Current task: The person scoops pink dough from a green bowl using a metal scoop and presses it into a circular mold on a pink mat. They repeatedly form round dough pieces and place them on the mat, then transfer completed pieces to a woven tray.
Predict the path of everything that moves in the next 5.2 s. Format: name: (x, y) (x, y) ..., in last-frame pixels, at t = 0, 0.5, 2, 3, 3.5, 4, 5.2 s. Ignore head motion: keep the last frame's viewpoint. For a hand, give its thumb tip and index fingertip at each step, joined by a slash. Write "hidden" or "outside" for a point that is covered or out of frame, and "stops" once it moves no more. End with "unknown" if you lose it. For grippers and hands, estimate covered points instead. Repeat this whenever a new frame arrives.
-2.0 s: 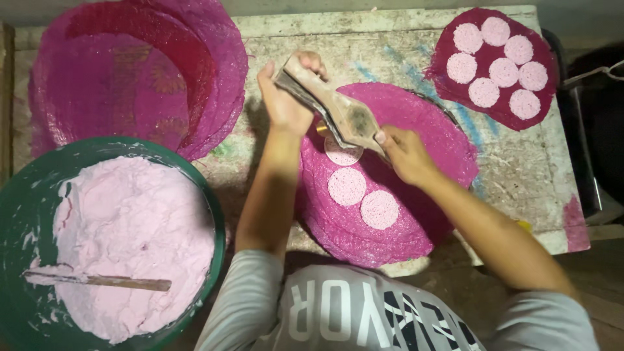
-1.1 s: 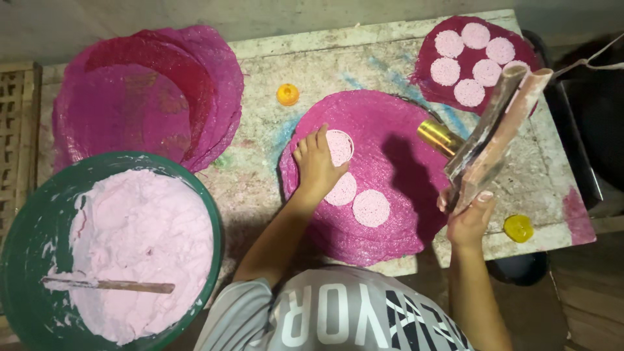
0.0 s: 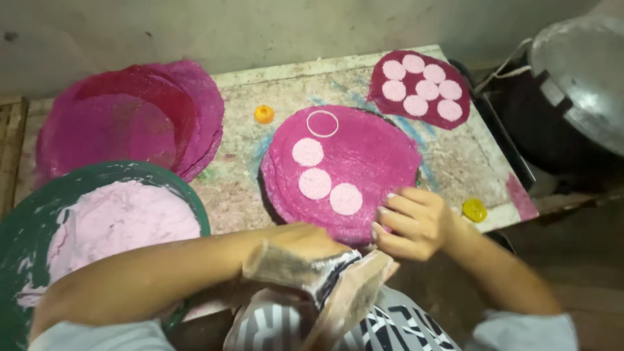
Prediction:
wooden dough press with brass nozzle: (336, 283) (121, 341) outside outside outside outside outside
flat dough spatula: (29, 292) hidden hidden outside outside outside (31, 260)
left hand: (325, 299)/(347, 272) (98, 343)/(120, 319) outside (3, 321)/outside outside outside outside
right hand: (374, 277)/(379, 225) outside (108, 300)/(106, 297) (14, 347)/outside outside outside (43, 284)/(41, 264)

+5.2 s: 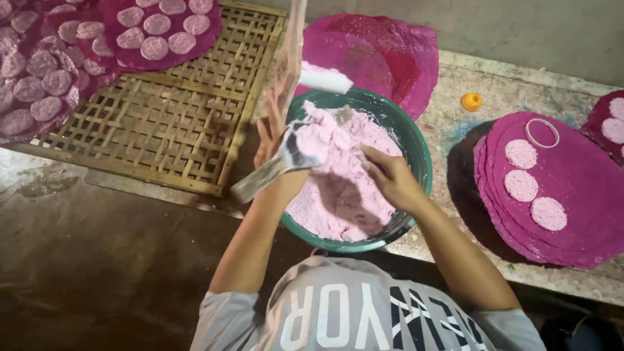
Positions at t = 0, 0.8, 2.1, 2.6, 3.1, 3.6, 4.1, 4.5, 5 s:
wooden dough press with brass nozzle: (291, 132) (387, 190) outside outside outside outside outside outside (578, 187)
white ring mold: (542, 134) (542, 134) (542, 134) (542, 134) (542, 134) (542, 134) (542, 134) (494, 186) (515, 183)
flat dough spatula: (353, 143) hidden (342, 204) stops
stack of round pink mats: (556, 188) (556, 188) (560, 194) (551, 176) (554, 171) (545, 161) (574, 172) (542, 176) (542, 176)
left hand: (309, 149)/(293, 109) (358, 216)/(372, 203) (492, 150)/(484, 143) (479, 198)/(455, 178) (479, 200)/(470, 184) (476, 197)/(472, 180) (513, 215)/(484, 177) (506, 207)/(499, 164) (530, 115)/(558, 111)
right hand: (362, 166)/(357, 150) (462, 154)/(451, 105) outside outside (619, 249)/(611, 242) (604, 215)/(585, 204) outside outside outside/(568, 230)

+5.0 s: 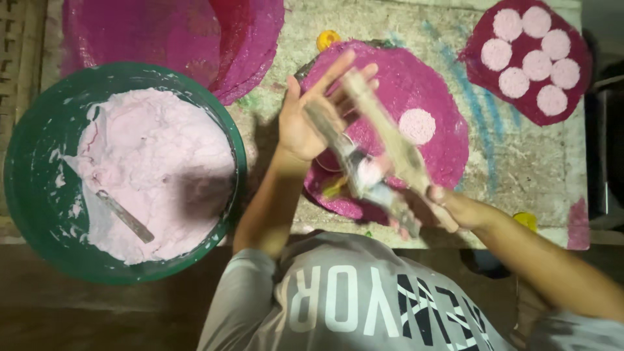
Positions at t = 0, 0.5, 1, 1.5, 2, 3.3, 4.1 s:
wooden dough press with brass nozzle: (380, 161) (341, 130) (346, 123) (336, 129) (344, 122) (458, 144) (464, 147)
left hand: (292, 83)/(350, 63) (255, 88)/(267, 86) (266, 84)/(281, 84) (262, 85)/(273, 85) (268, 79)/(279, 78) (337, 143)/(332, 141) (328, 143)/(329, 139)
right hand: (437, 190)/(397, 195) (383, 137)/(396, 179) (379, 134)/(390, 152) (368, 139)/(378, 173) (371, 136)/(380, 156) (477, 198)/(437, 177) (478, 203)/(441, 180)

